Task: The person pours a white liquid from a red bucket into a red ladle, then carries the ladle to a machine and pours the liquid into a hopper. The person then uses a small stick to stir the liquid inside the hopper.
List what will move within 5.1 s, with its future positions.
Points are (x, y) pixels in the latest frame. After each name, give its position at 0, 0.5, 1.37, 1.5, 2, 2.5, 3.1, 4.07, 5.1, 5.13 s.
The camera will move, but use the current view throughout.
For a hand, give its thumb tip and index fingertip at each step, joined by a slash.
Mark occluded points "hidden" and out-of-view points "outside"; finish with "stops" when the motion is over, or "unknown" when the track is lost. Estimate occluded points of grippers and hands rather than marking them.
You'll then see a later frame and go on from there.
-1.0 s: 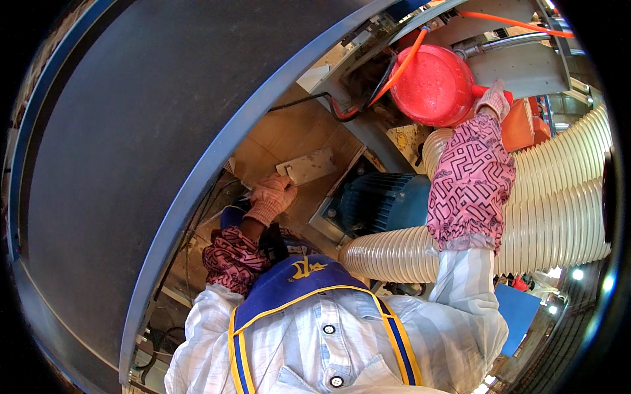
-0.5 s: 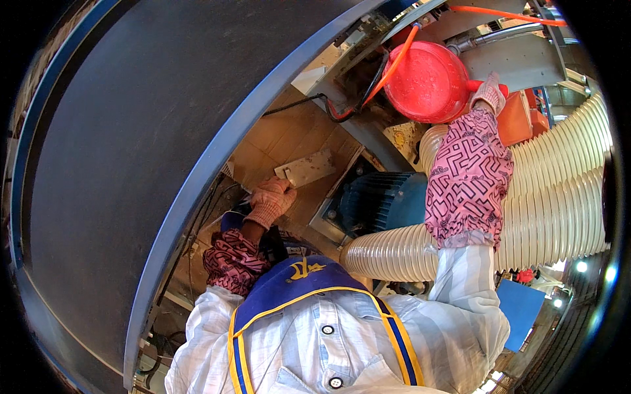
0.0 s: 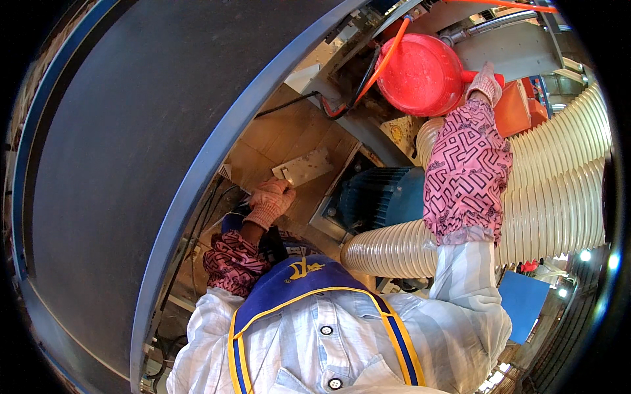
red plastic ladle: (421, 75) (425, 75) (440, 74) (443, 70) (447, 66) (445, 67) (437, 69) stops
right hand: (486, 61)/(481, 80) (492, 64)/(482, 78) (505, 72)/(500, 83) (504, 72)/(503, 83) (508, 73)/(500, 81) (504, 74)/(499, 84) (494, 70)/(496, 80) (483, 77)/(492, 83) (488, 75)/(492, 86) (488, 74)/(490, 85)

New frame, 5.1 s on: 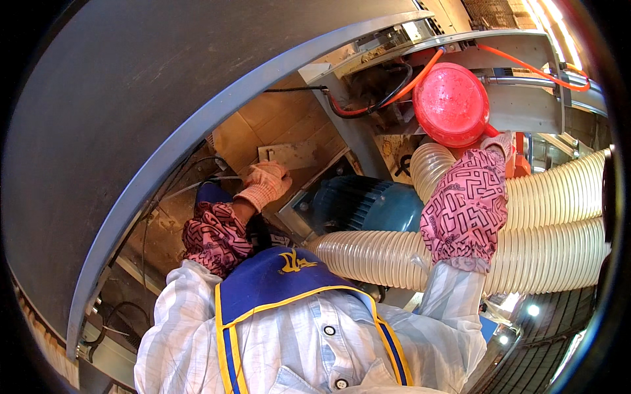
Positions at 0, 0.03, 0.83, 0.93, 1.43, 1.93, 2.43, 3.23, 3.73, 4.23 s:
right hand: (498, 127)/(497, 137) (499, 126)/(496, 136) (504, 127)/(495, 135) (502, 128)/(496, 136) (483, 133)/(494, 134) (497, 127)/(493, 134) (504, 128)/(493, 135) (502, 130)/(499, 137) stops

